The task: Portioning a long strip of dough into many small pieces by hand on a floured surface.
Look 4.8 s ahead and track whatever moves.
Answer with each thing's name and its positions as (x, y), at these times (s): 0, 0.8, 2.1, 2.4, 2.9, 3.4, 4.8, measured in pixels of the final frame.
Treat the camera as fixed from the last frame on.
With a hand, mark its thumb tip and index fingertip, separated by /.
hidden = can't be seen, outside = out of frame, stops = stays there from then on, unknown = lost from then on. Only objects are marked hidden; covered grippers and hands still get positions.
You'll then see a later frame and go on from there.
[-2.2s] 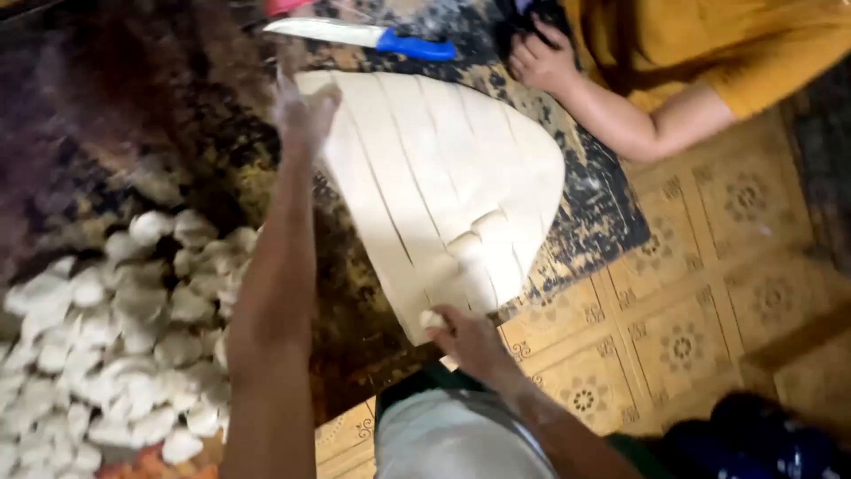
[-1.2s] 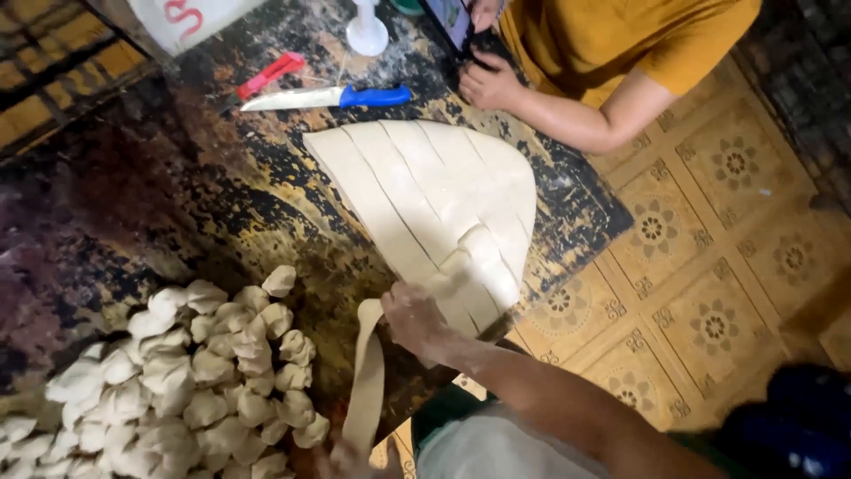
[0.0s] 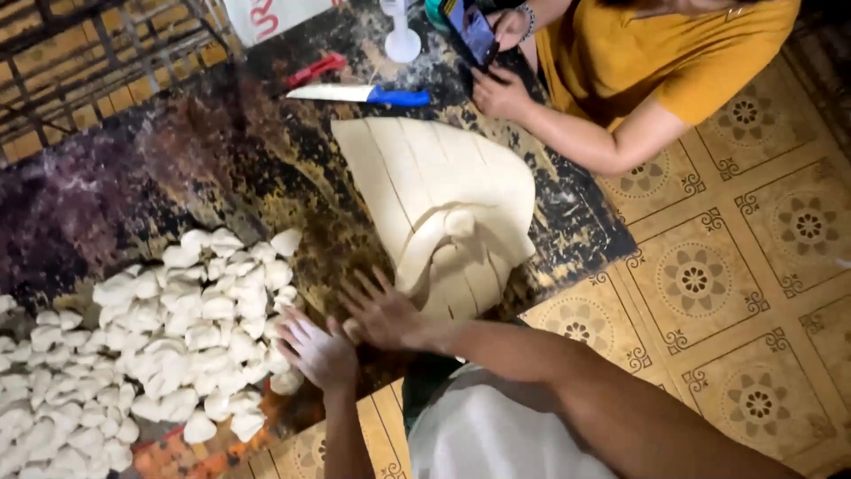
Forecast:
left hand: (333, 319)/(296, 311) (370, 372)/(375, 372) (363, 342)/(368, 349) (365, 332)/(372, 339) (381, 337)/(379, 334) (362, 318)/(367, 331) (404, 324)/(401, 315)
right hand: (351, 329)/(342, 297) (408, 392)/(377, 360) (390, 366)/(374, 343) (403, 354)/(411, 347) (378, 347)/(376, 343) (401, 345)/(408, 338) (406, 327)/(387, 325)

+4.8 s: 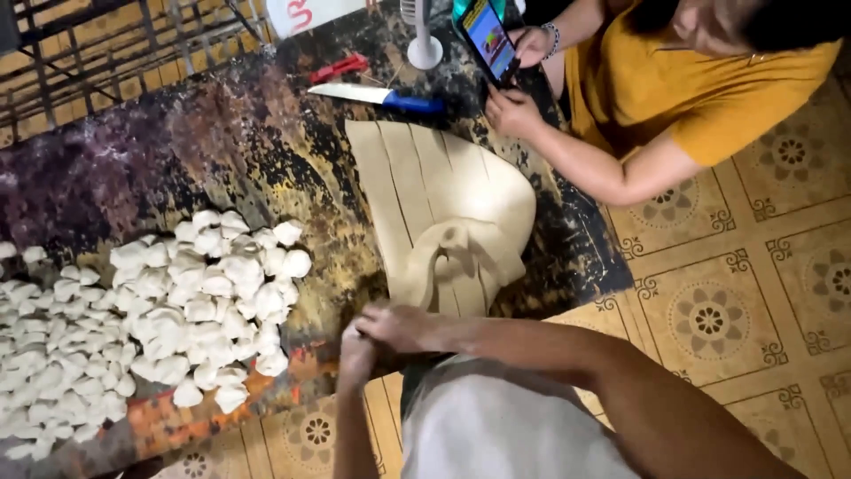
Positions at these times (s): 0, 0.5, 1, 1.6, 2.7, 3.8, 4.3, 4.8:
long dough strip: (419, 263) (427, 259) (432, 276) (439, 266) (441, 269) (439, 291) (460, 285) (465, 281)
left hand: (379, 329)/(378, 319) (370, 306)/(373, 314) (368, 317)/(337, 304) (392, 304)/(390, 303) (405, 311)/(405, 303) (336, 289)/(281, 279) (423, 318)/(404, 298) (401, 286)/(404, 296)
right hand: (378, 333)/(360, 328) (393, 322)/(395, 324) (360, 329)/(352, 301) (404, 326)/(398, 303) (406, 324)/(405, 316) (366, 316)/(353, 294) (425, 323)/(412, 305) (417, 320)/(408, 296)

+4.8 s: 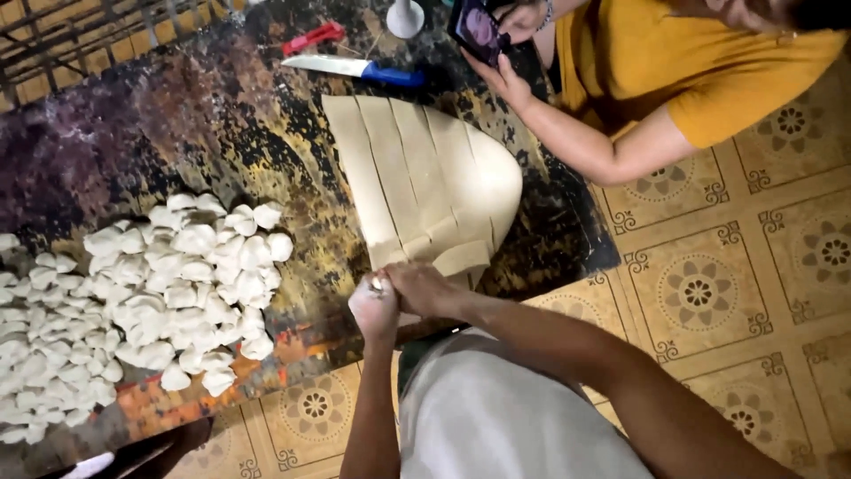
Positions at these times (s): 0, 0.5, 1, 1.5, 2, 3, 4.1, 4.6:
long dough strip: (445, 266) (420, 283) (398, 312) (381, 301) (383, 302) (373, 307) (385, 282) (403, 308)
small dough piece: hidden (355, 277) (364, 281) (280, 185) stops
left hand: (381, 273)/(384, 283) (353, 268)/(354, 280) (347, 295)/(346, 290) (365, 294)/(356, 284) (367, 284)/(365, 296) (370, 305)/(356, 295) (339, 319)/(305, 307) (398, 294)/(399, 299)
right hand: (397, 307)/(388, 284) (375, 315)/(393, 306) (344, 316)/(343, 273) (382, 301)/(376, 289) (376, 312)/(372, 287) (384, 327)/(374, 304) (378, 321)/(353, 282) (407, 325)/(395, 302)

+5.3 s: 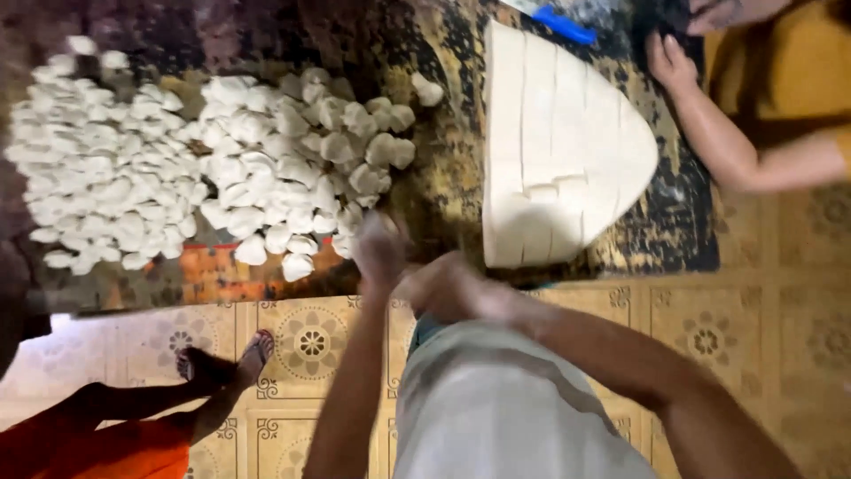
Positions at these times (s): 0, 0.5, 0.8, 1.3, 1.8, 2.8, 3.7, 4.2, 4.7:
long dough strip: (415, 286) (473, 250) (546, 177) hidden hidden hidden hidden hidden hidden
long dough strip: (504, 146) (504, 146) (504, 146) (495, 142) (475, 200) (433, 234) (510, 200) (504, 192) (495, 200)
left hand: (392, 215)/(379, 227) (469, 255)/(465, 247) (509, 208)/(498, 209) (535, 43)/(522, 7) (457, 212)/(442, 202) (432, 240)/(423, 219) (431, 227)/(403, 195) (418, 263)/(407, 251) (416, 257)/(418, 264)
right hand: (404, 301)/(418, 298) (482, 247)/(487, 220) (566, 151)/(562, 137) (549, 69)/(550, 56) (501, 171)/(494, 160) (516, 257)/(490, 246) (438, 228)/(441, 199) (435, 287)/(436, 270) (436, 279)/(444, 275)

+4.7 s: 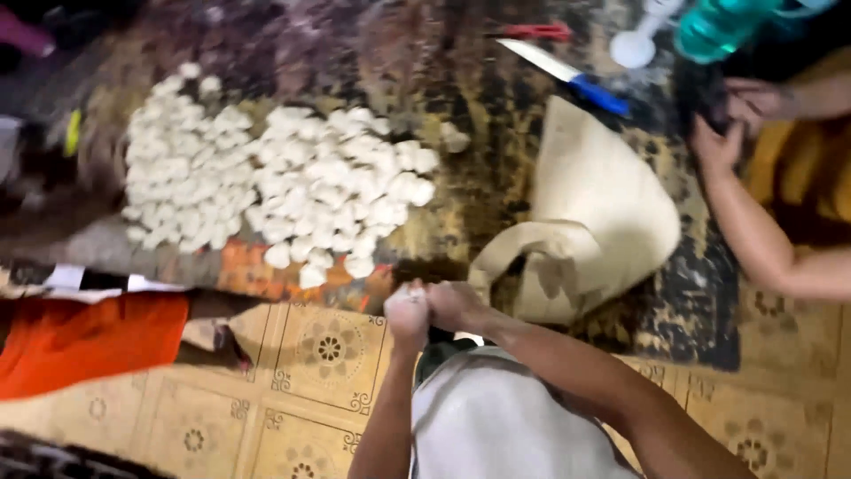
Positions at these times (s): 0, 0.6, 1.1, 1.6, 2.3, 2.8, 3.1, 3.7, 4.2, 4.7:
long dough strip: (505, 246) (503, 244) (516, 243) (530, 237) (501, 254) (521, 238) (523, 238) (527, 244) (524, 262) (529, 266)
left hand: (416, 286)/(418, 294) (413, 292)/(393, 260) (417, 281)/(416, 296) (437, 292)/(427, 274) (400, 250)/(387, 255) (446, 279)/(442, 280) (421, 250)/(416, 261) (458, 278)/(459, 283) (409, 220)/(385, 231) (477, 287)/(473, 271)
right hand: (424, 311)/(434, 308) (414, 300)/(408, 273) (438, 325)/(445, 318) (428, 291)/(424, 281) (413, 334)/(420, 322) (451, 299)/(455, 284) (435, 307)/(438, 300) (465, 299)/(467, 281) (417, 316)/(417, 297) (479, 298)/(475, 286)

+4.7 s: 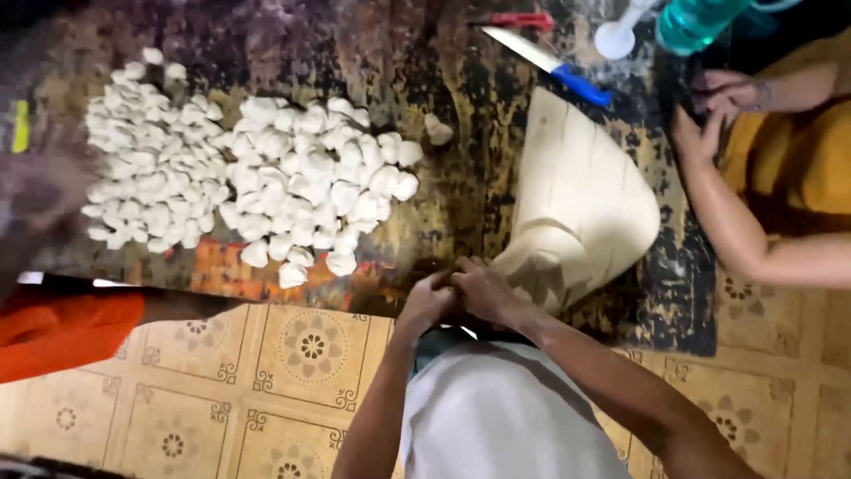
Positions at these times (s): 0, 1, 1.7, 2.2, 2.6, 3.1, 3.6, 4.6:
long dough strip: (512, 259) (507, 268) (517, 264) (501, 277) (504, 275) (478, 280) (436, 267) (427, 286)
left hand: (459, 281)/(455, 264) (441, 272)/(437, 258) (440, 245)/(434, 263) (432, 275)/(428, 254) (439, 263)/(439, 259) (415, 230)/(400, 242) (428, 268)/(419, 251) (410, 247)/(407, 264)
right hand: (461, 291)/(457, 279) (436, 299)/(434, 272) (452, 289)/(455, 272) (429, 285)/(422, 260) (448, 290)/(444, 247) (440, 291)/(441, 283) (450, 296)/(436, 264) (413, 308)/(431, 299)

